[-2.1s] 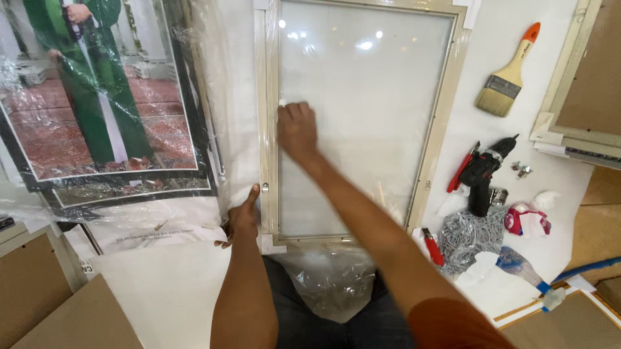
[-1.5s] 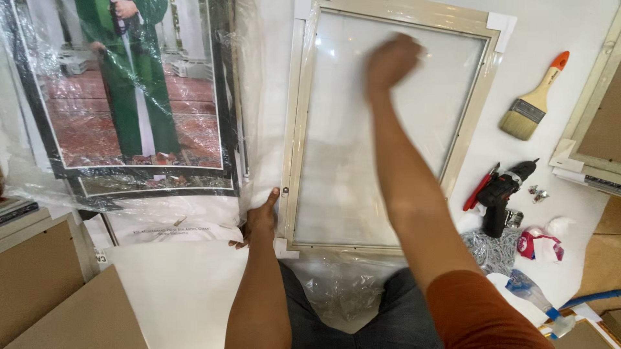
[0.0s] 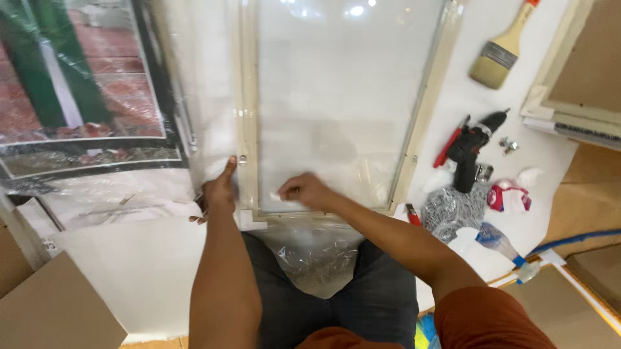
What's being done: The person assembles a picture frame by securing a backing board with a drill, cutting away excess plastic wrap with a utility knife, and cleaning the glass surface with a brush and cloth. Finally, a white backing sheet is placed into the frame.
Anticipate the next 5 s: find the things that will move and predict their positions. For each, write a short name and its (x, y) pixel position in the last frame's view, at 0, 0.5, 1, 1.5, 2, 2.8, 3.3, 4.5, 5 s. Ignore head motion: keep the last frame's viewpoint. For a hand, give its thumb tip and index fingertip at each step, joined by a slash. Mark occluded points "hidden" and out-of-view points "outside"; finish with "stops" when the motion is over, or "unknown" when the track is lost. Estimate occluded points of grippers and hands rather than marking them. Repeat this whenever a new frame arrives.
small white tissue wad: (276, 196) (429, 151) (459, 115) stops
wide paintbrush with orange-tipped handle: (502, 48) (502, 48) (486, 57) outside outside (431, 44) (394, 67) (262, 160) (321, 193)
left hand: (236, 157)/(218, 187) (223, 161)/(221, 168) (227, 159)/(223, 170) (230, 156)/(214, 174) (230, 152)/(220, 179) (231, 156)/(206, 184) (228, 159)/(210, 178) (228, 158)/(215, 171) (233, 159)/(220, 175)
right hand: (291, 193)/(285, 193) (443, 151)/(437, 145) (489, 52)/(506, 45) outside outside (416, 46)/(431, 23) (391, 68)/(398, 54) (262, 177)/(266, 164) (318, 201)/(316, 190)

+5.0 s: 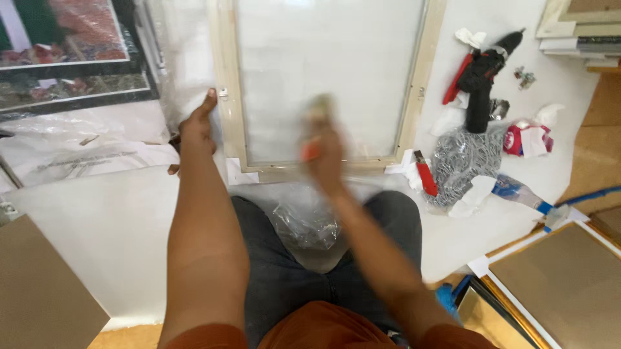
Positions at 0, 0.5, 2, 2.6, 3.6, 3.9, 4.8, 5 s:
wide paintbrush with orange-tipped handle: (316, 126) (411, 146) hidden outside outside (394, 74) outside outside
left hand: (214, 90)/(205, 119) (208, 88)/(207, 111) (208, 74)/(190, 117) (206, 66)/(192, 104) (193, 73)/(184, 107) (196, 73)/(180, 101) (182, 65)/(165, 103) (169, 81)/(149, 110)
right hand: (312, 129)/(309, 116) (399, 149)/(403, 139) unknown

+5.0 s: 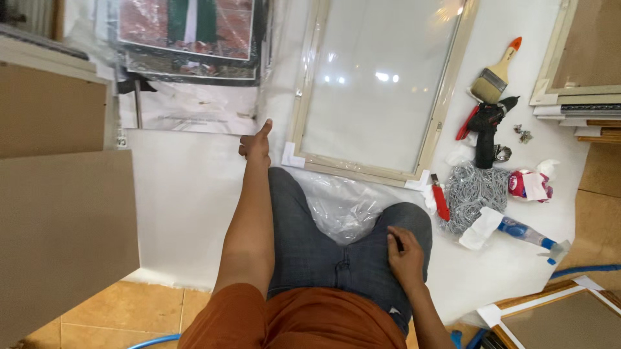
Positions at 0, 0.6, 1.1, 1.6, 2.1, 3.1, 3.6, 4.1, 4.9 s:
portrait poster of man in white turban with white back: (189, 109) (183, 122) (187, 136) (177, 140) (156, 184) (141, 345) (106, 309) (401, 346) (409, 242)
left hand: (271, 120)/(244, 140) (220, 127)/(227, 132) (226, 147)/(225, 145) (202, 140)/(200, 132) (185, 192)/(177, 188) outside (92, 286)/outside (145, 309)/(129, 301) (302, 166)/(290, 122)
right hand: (389, 235)/(390, 228) (411, 288)/(410, 279) (411, 287)/(411, 277) (410, 291)/(409, 280) (394, 281)/(394, 272) (239, 326)/(219, 329) outside unknown

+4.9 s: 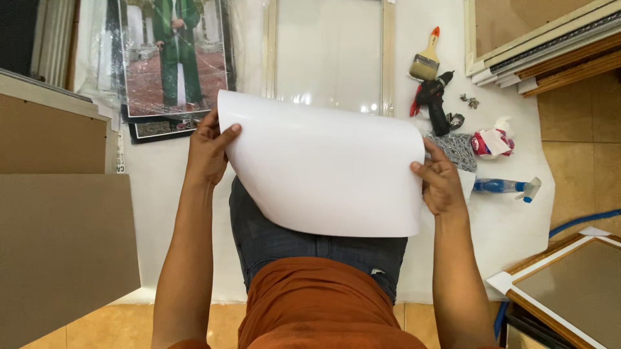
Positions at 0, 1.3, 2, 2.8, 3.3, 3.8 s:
portrait poster of man in white turban with white back: (325, 165) (326, 88) (321, 117) stops
left hand: (239, 127)/(230, 104) (283, 95)/(269, 82) (277, 150)/(235, 145) stops
right hand: (414, 166)/(417, 139) (377, 118)/(380, 114) (360, 167)/(377, 156) (359, 166)/(373, 153) (364, 166)/(375, 157) (359, 160)/(389, 157)

